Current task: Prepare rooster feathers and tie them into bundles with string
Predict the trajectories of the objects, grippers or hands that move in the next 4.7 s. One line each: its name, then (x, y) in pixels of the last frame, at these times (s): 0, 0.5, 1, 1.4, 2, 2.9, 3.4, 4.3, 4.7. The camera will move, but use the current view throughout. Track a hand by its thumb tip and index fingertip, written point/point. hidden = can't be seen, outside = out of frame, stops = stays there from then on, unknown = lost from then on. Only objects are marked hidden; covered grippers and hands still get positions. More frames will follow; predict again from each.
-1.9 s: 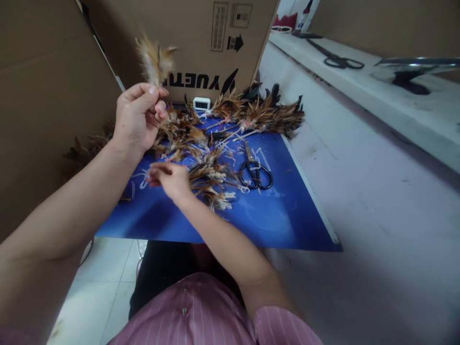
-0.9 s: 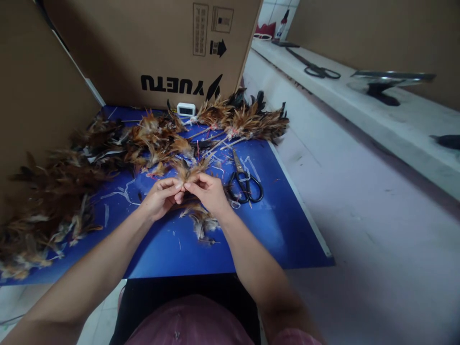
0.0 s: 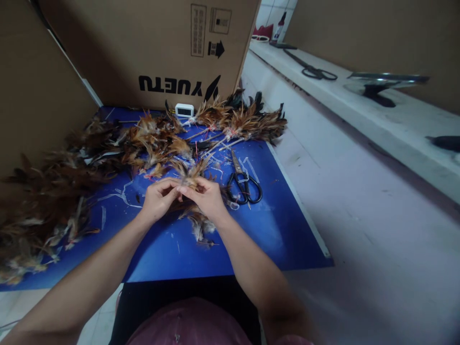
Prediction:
right hand: (180, 189)/(183, 190) (182, 187)/(186, 190) (182, 188)/(184, 184) (182, 186)/(184, 186) (184, 186)/(183, 185) (185, 189)/(186, 180) (184, 188)/(185, 191) stops

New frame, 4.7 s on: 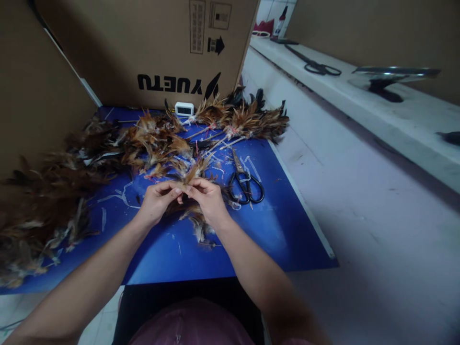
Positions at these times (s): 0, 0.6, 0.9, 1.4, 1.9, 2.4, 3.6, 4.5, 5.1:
small bunch of brown rooster feathers: (189, 178) (190, 176) (189, 176) (190, 176) (191, 178) (193, 180) (183, 185) (179, 171) (179, 173)
left hand: (184, 190)/(183, 195) (185, 190)/(182, 198) (186, 190)/(182, 197) (183, 190)/(183, 195) (183, 192)/(183, 199) (184, 193)/(186, 198) (181, 191)/(178, 194) (176, 181)/(173, 183) (177, 181)/(173, 185)
right hand: (185, 187)/(188, 190) (184, 186)/(188, 188) (185, 187)/(187, 189) (183, 189)/(188, 192) (180, 191)/(184, 195) (183, 189)/(186, 198) (197, 186)/(198, 169) (215, 218)/(215, 219) (206, 200)/(201, 196)

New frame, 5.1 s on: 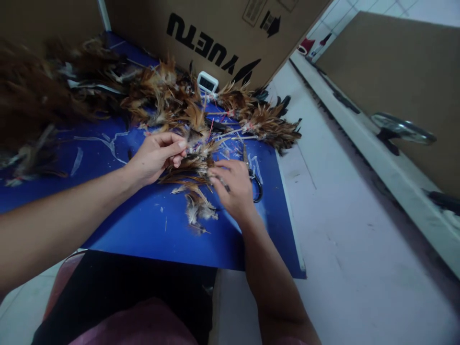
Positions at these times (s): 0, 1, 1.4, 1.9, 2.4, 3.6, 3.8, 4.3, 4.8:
small bunch of brown rooster feathers: (195, 137) (200, 143) (204, 150) (208, 158) (210, 163) (220, 163) (222, 163) (221, 163) (221, 167)
single dark brown feather: (195, 172) (201, 172) (214, 166) (219, 175) (213, 176) hidden hidden hidden hidden
left hand: (190, 145)/(183, 149) (193, 154)/(184, 158) (197, 160)/(190, 164) (200, 169)/(194, 172) (201, 174)/(198, 177) (215, 176)/(210, 183) (218, 175)/(212, 180) (216, 175)/(211, 180) (216, 179)/(211, 182)
right hand: (213, 180)/(207, 173) (210, 176)/(206, 174) (227, 169)/(223, 171) (223, 174)/(219, 175) (221, 177)/(215, 180) (231, 182)/(223, 182) (233, 181)/(226, 181) stops

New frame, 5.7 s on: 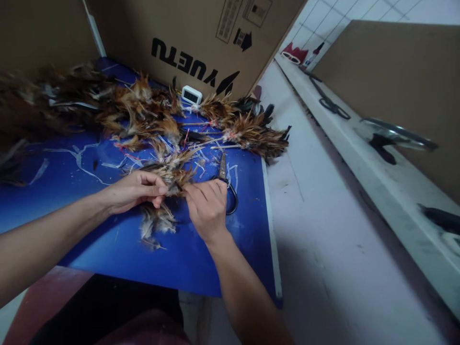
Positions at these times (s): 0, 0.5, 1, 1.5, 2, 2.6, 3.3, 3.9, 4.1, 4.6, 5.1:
small bunch of brown rooster feathers: (175, 179) (181, 186) (182, 187) (181, 188) (180, 189) (179, 189) (179, 190) (184, 197) (184, 197) (184, 200) (184, 195)
left hand: (169, 191)/(164, 194) (170, 191)/(169, 194) (172, 194)/(169, 198) (170, 196)/(168, 199) (170, 196)/(167, 196) (170, 194)/(166, 194) (169, 195)/(162, 190) (171, 197)/(167, 191) (171, 197)/(170, 191) (173, 201)/(172, 203) (167, 200)/(166, 202)
right hand: (188, 190)/(184, 188) (170, 197)/(173, 194) (177, 193)/(177, 197) (178, 193)/(177, 196) (177, 194)/(177, 198) (177, 195)/(176, 196) (173, 196)/(177, 193) (170, 196)/(172, 196) stops

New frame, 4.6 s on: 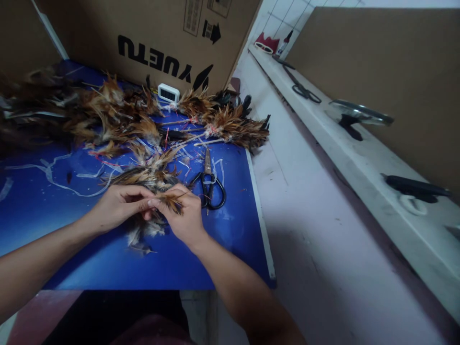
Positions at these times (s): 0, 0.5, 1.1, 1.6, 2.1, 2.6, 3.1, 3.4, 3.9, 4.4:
small bunch of brown rooster feathers: (168, 201) (168, 196) (148, 146) (154, 157) (150, 152) (150, 150) (155, 151) stops
short pink string scrap: hidden hidden hidden hidden hidden hidden hidden (191, 169) (217, 172) (207, 212)
left hand: (156, 204)/(157, 206) (151, 204)/(151, 206) (142, 162)/(134, 162) (146, 169)/(141, 168) (142, 163)/(138, 165) (145, 163)/(141, 167) (150, 167)/(146, 171) stops
right hand: (152, 200)/(155, 202) (149, 199)/(156, 200) (184, 177)/(181, 177) (204, 182)/(205, 173) (197, 171)/(194, 168) (197, 164)/(195, 167) (191, 172)/(193, 171) (193, 171)/(191, 174) (222, 176)/(225, 173) (232, 203)/(228, 203)

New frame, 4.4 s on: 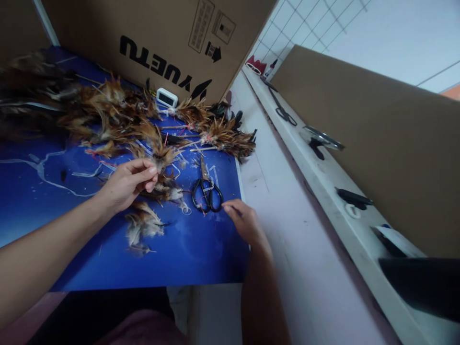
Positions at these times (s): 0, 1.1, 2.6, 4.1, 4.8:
small bunch of brown rooster feathers: (163, 157) (165, 163) (180, 182) (175, 177) (179, 196)
white tying string: (212, 171) (206, 171) (170, 187) (168, 186) (174, 189)
left hand: (158, 172)/(153, 173) (162, 174)/(156, 178) (173, 189)/(168, 193) (166, 185)/(163, 190) (172, 198)/(172, 204)
right hand: (226, 206)/(222, 207) (207, 172)/(207, 174) (171, 190)/(175, 193) (176, 191)/(175, 193) (178, 189)/(175, 192)

